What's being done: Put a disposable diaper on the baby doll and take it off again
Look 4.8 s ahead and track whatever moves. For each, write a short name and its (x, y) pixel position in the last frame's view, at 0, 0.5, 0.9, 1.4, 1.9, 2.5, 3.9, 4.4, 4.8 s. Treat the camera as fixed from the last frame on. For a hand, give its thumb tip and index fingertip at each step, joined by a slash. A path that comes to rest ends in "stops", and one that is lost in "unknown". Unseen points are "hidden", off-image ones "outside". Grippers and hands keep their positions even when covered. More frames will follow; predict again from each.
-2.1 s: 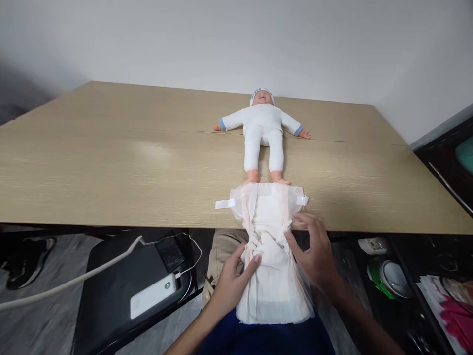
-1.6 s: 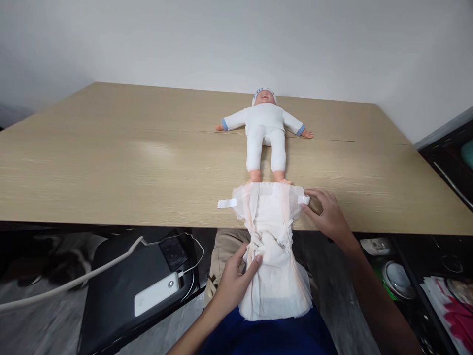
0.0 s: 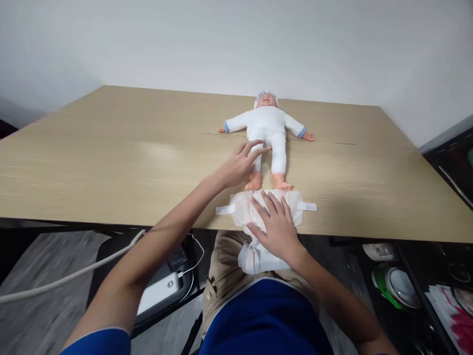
baby doll in white outfit: (266, 130) (266, 130) (267, 127) (266, 127) (266, 126) (266, 126) (272, 115) (273, 110) (270, 112)
white disposable diaper: (266, 229) (266, 223) (265, 221) (263, 217) (263, 217) (263, 217) (264, 205) (262, 190) (260, 178)
left hand: (252, 163)/(268, 151) (252, 178)/(261, 184) (265, 184)/(278, 190) (276, 183)/(273, 191) (278, 185)/(279, 189) (278, 184)/(275, 188) (276, 131)/(268, 124) (273, 121)/(263, 116) (270, 122)/(261, 118)
right hand: (248, 223)/(251, 199) (248, 223)/(251, 198) (247, 224)/(251, 199) (248, 225)/(250, 200) (248, 225)/(251, 199) (248, 225)/(251, 199) (244, 184)/(247, 165) unknown

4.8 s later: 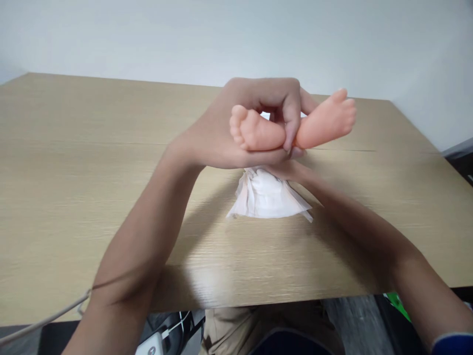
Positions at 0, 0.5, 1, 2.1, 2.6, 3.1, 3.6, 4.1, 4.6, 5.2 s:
baby doll in white outfit: (290, 126) (279, 132) (277, 144) (271, 146) (269, 146) (273, 147) stops
white disposable diaper: (270, 216) (265, 195) (273, 206) (273, 206) (273, 206) (272, 197) (278, 205) (278, 178) (267, 153) (267, 160)
left hand: (304, 158)/(288, 151) (297, 167)/(286, 165) (294, 196)/(280, 191) (234, 216)/(250, 215) (248, 227)/(253, 211) (246, 212)/(250, 210) (247, 212)/(251, 209) (251, 152)/(248, 156) (252, 125)/(250, 129) (251, 132)/(246, 141)

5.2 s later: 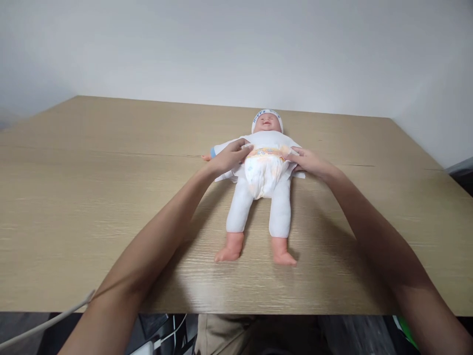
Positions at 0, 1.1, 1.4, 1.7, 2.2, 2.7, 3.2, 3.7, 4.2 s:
white disposable diaper: (265, 172) (267, 178) (267, 182) (266, 182) (264, 185) (261, 186) stops
left hand: (253, 146)/(248, 154) (280, 165)/(284, 159) (289, 161)/(286, 156) (286, 165)/(286, 160) (286, 177)/(283, 161) (285, 177)/(285, 150) (284, 176)/(285, 151) (285, 176)/(285, 151) (287, 176)/(286, 146)
right hand: (281, 156)/(282, 157) (292, 178)/(287, 162) (299, 174)/(301, 175) (296, 176)/(304, 177) (300, 170)/(307, 176) (279, 154)/(289, 162) (278, 153)/(290, 166) (285, 164)/(283, 165) (288, 182)/(277, 160)

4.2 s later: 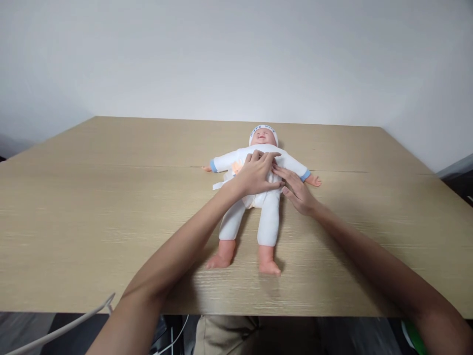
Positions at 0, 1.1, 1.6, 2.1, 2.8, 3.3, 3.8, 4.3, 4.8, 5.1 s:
white disposable diaper: (257, 194) (257, 187) (256, 190) (255, 187) (256, 187) (258, 187) (254, 185) (258, 185) stops
left hand: (281, 183)/(280, 156) (225, 184)/(222, 184) (221, 174)/(216, 184) (233, 164)/(225, 175) (239, 161)/(241, 161) (241, 164)/(238, 161) (239, 206)/(245, 205) (253, 208)/(243, 209) (250, 209)/(246, 211) (249, 209)/(246, 211)
right hand: (281, 189)/(271, 169) (243, 169)/(240, 157) (232, 173)/(226, 175) unknown

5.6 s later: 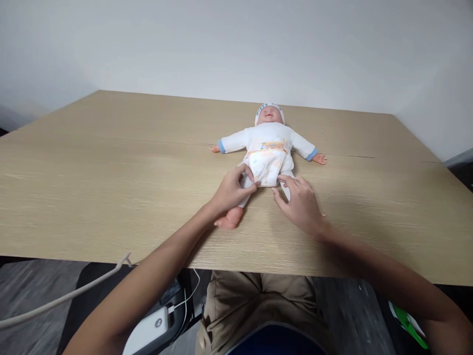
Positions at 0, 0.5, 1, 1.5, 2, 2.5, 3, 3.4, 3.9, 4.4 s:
left hand: (258, 183)/(251, 181) (260, 181)/(255, 179) (261, 180)/(256, 175) (257, 182)/(246, 172) (257, 182)/(246, 175) (254, 181)/(244, 175) (256, 176)/(256, 175) (253, 182)/(247, 176) (259, 175)/(260, 176) (263, 180)/(260, 181)
right hand: (276, 190)/(275, 182) (271, 196)/(271, 187) (270, 190)/(277, 181) (276, 182)/(285, 181) (273, 187)/(277, 188) (273, 187)/(279, 189) (274, 184)/(278, 188) (273, 185)/(277, 192) (272, 183)/(275, 190) (270, 185)/(269, 187)

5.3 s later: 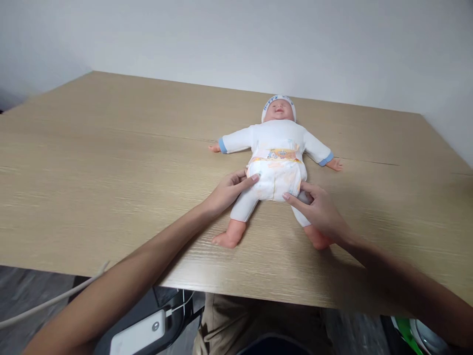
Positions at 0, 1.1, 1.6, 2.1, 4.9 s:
baby doll in white outfit: (276, 155) (276, 155) (277, 157) (277, 158) outside
white disposable diaper: (276, 176) (277, 177) (277, 177) (277, 177) outside
left hand: (263, 177)/(262, 182) (238, 161)/(236, 154) (246, 152)/(236, 136) (250, 153)/(240, 153) outside
right hand: (284, 195)/(288, 198) (320, 198)/(320, 189) (312, 163)/(321, 146) (304, 162)/(307, 160) unknown

